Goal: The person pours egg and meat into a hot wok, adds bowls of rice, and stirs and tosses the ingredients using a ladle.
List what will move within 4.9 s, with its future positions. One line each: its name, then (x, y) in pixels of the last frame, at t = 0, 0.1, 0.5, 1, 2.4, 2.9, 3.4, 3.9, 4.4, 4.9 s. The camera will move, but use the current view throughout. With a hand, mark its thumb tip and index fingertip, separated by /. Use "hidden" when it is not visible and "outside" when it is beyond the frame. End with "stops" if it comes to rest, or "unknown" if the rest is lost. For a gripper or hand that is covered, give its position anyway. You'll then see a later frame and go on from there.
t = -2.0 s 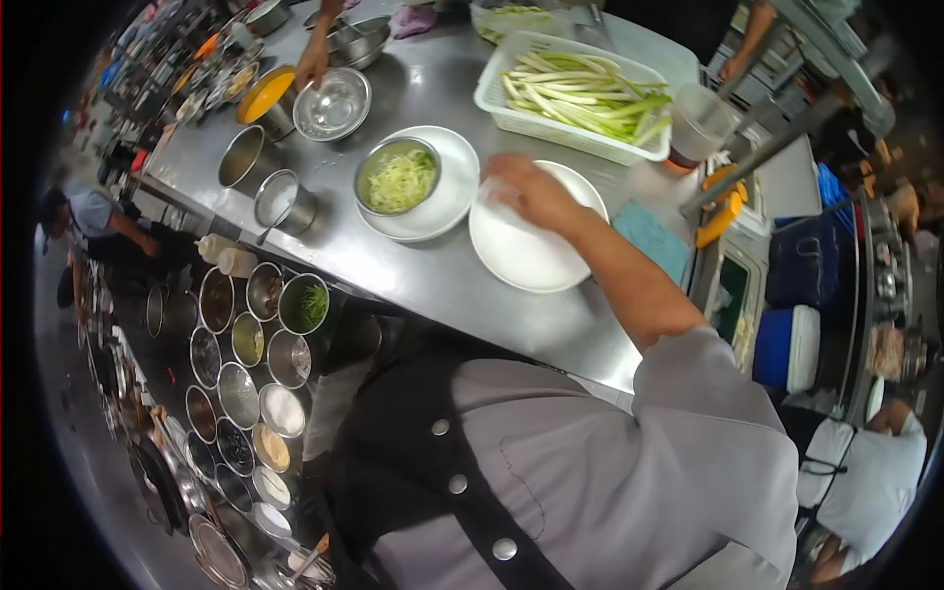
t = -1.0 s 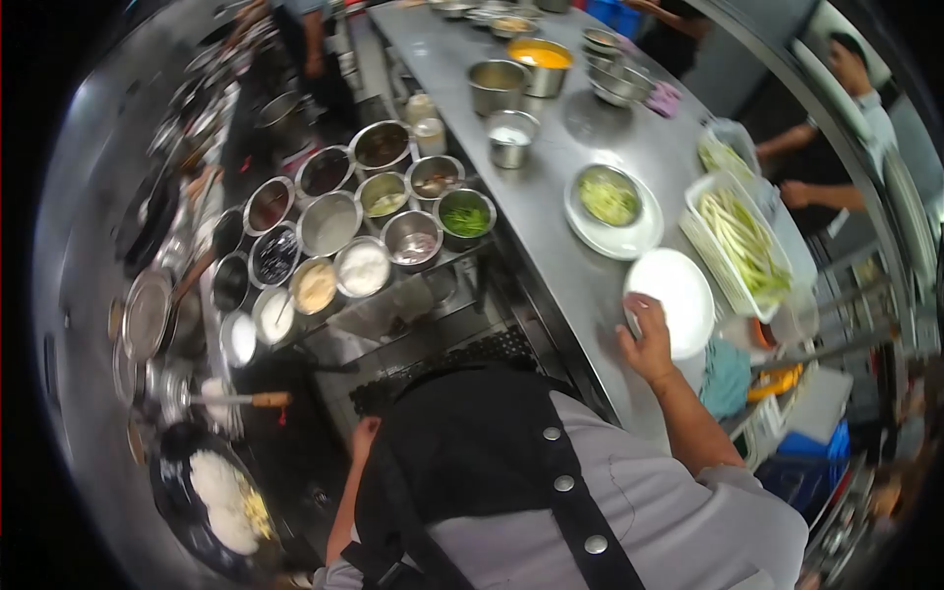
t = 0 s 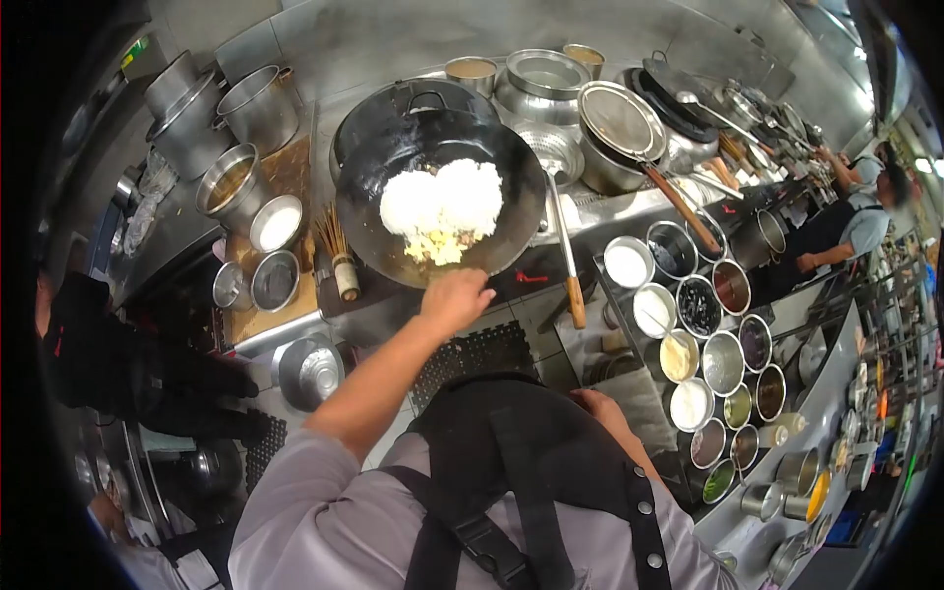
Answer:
black wok: (440, 199) (438, 197) (432, 128) (421, 104) (405, 108) stops
metal ladle with wooden handle: (563, 240) (563, 240) (559, 220) (631, 133) (451, 119) (473, 126) (459, 101) (444, 141) (447, 129) (449, 141)
left hand: (492, 290)/(480, 280) (489, 286)/(475, 280) (456, 180)/(440, 183) (439, 138)/(427, 149) (432, 138)/(418, 150) stops
right hand: (575, 409)/(572, 393) (573, 390)/(573, 373) (569, 301)/(585, 281) (647, 178)/(646, 147) (470, 144)/(465, 134) (497, 144)/(495, 130) (471, 122)/(473, 108) (469, 155)/(466, 144) stops

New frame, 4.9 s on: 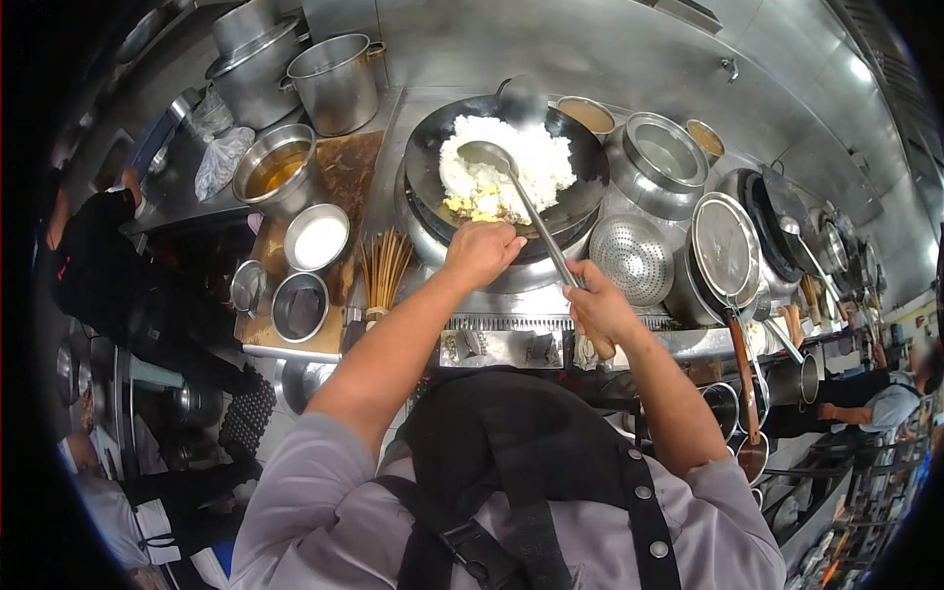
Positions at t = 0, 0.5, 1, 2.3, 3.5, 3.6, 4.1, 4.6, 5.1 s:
black wok: (506, 168) (504, 168) (506, 170) (510, 170) (500, 181) (505, 172) (518, 163) (534, 163) (533, 164)
metal ladle with wooden handle: (543, 236) (546, 225) (538, 247) (559, 255) (593, 250) (577, 239) (554, 265) stops
left hand: (524, 238)/(503, 244) (523, 237)/(502, 243) (525, 238)/(502, 245) (520, 238)/(500, 244) (518, 262)/(494, 269) (523, 243)/(503, 248) (527, 235)/(506, 243) stops
right hand: (569, 284)/(568, 258) (573, 294)/(571, 267) (573, 300)/(570, 272) (597, 321)/(591, 295) (613, 364)/(620, 325) (603, 332)/(612, 297) (577, 391)/(591, 381) (561, 386)/(559, 379) (568, 382)/(574, 374)

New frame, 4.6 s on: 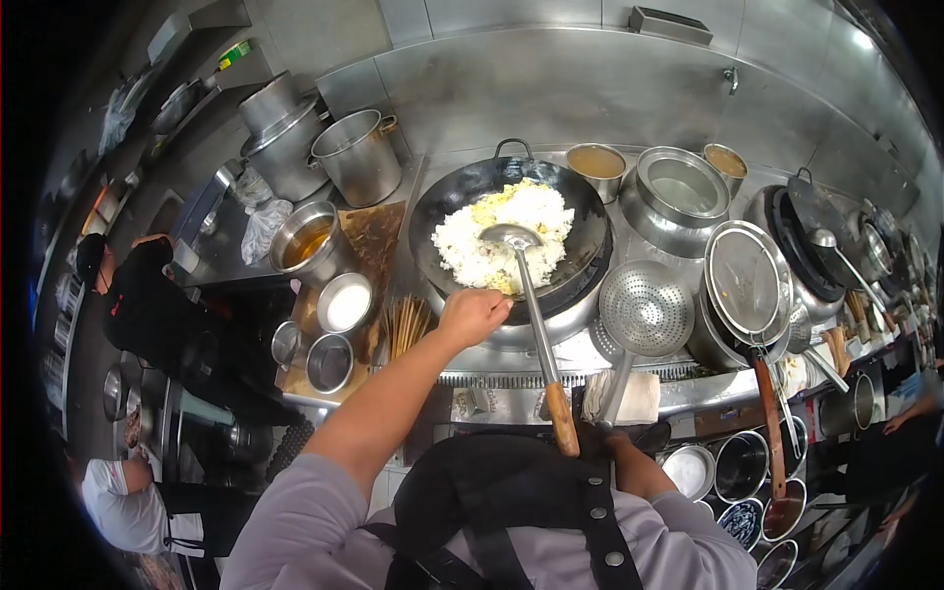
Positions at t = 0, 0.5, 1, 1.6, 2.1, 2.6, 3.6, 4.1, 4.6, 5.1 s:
black wok: (509, 229) (508, 229) (508, 229) (510, 229) (499, 243) (480, 233) (472, 233) (474, 232) (473, 241) (469, 265)
metal ladle with wooden handle: (537, 324) (537, 324) (537, 324) (537, 324) (537, 324) (537, 324) (532, 190) (537, 173) (519, 207) (520, 168)
perforated metal skimmer: (646, 308) (646, 308) (646, 308) (646, 308) (637, 310) (593, 308) stops
left hand: (511, 299)/(491, 308) (510, 299)/(490, 308) (510, 299)/(493, 308) (509, 299)/(493, 308) (510, 300)/(493, 308) (503, 301)/(493, 308) (506, 298)/(496, 306) (505, 299)/(494, 308) (505, 326)/(488, 334) (493, 371)/(476, 377)
right hand: (591, 439)/(590, 432) (596, 435)/(604, 426) (598, 441)/(605, 434) (599, 439)/(602, 432) (637, 413)/(611, 415) (838, 342)/(843, 286) (492, 95)/(508, 106) (508, 88)/(517, 98) (484, 115)/(502, 122) (477, 64)/(498, 78)

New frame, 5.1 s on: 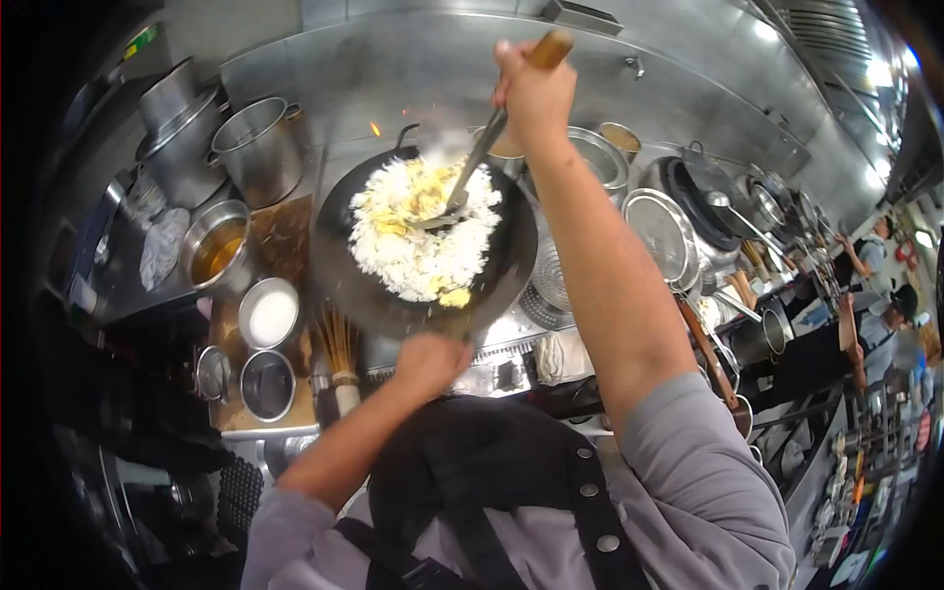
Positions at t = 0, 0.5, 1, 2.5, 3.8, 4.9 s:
black wok: (425, 243) (426, 259) (427, 240) (424, 205) (418, 210) (416, 217)
metal ladle with wooden handle: (487, 142) (510, 113) (508, 123) (518, 100) (520, 121) (463, 191)
left hand: (469, 346)/(449, 357) (468, 363)/(443, 371) (467, 338)/(441, 345) (455, 277)/(434, 286) stops
right hand: (493, 38)/(507, 54) outside/(536, 15) (495, 16)/(506, 30) (510, 25)/(520, 36) (505, 40)/(518, 49) (461, 111)/(477, 118)

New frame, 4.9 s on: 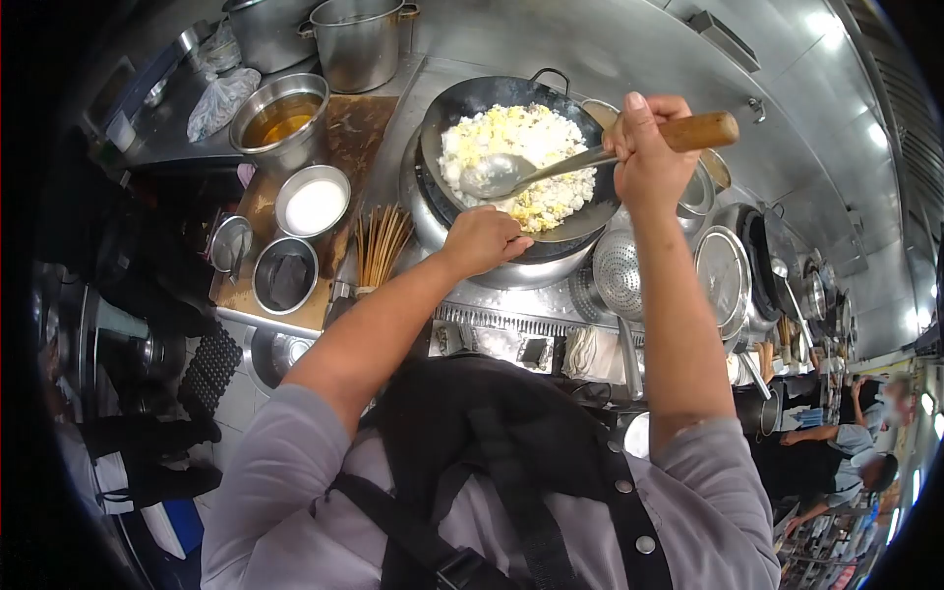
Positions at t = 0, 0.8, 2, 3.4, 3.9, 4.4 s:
black wok: (519, 161) (524, 155) (527, 159) (522, 189) (514, 205) (521, 189)
metal ladle with wooden handle: (590, 158) (616, 98) (594, 140) (641, 150) (701, 127) (714, 164)
left hand: (528, 241)/(506, 240) (527, 240)/(501, 238) (532, 237)/(503, 235) (524, 311)/(495, 310) (519, 326)/(488, 326) (521, 299)/(490, 294)
right hand: (653, 81)/(662, 96) (647, 17)/(659, 34) (616, 65)/(625, 79) (667, 76)/(680, 90) (739, 31)/(746, 49) (777, 44)/(776, 72)

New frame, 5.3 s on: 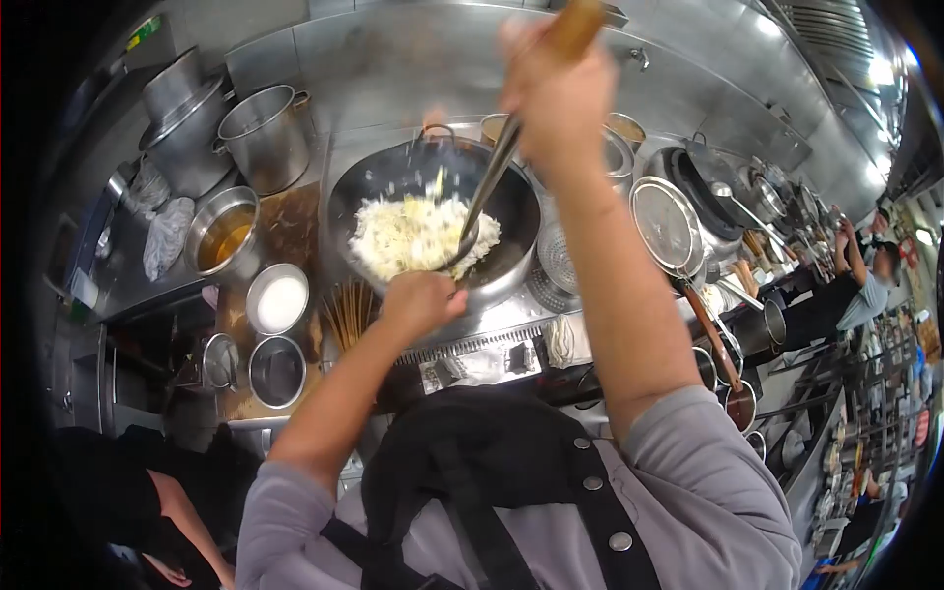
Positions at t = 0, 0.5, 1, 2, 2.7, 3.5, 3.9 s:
black wok: (434, 214) (431, 206) (431, 191) stops
metal ladle with wooden handle: (504, 152) (481, 173) (561, 25) (546, 130) (454, 149) (446, 121) (448, 151)
left hand: (464, 300)/(441, 307) (466, 295)/(445, 303) (457, 267)/(440, 271) stops
right hand: (500, 30)/(520, 49) (478, 55)/(499, 64) outside (542, 51)/(552, 57) (451, 73)/(468, 76) (432, 54)/(449, 60) (430, 97)/(446, 98)

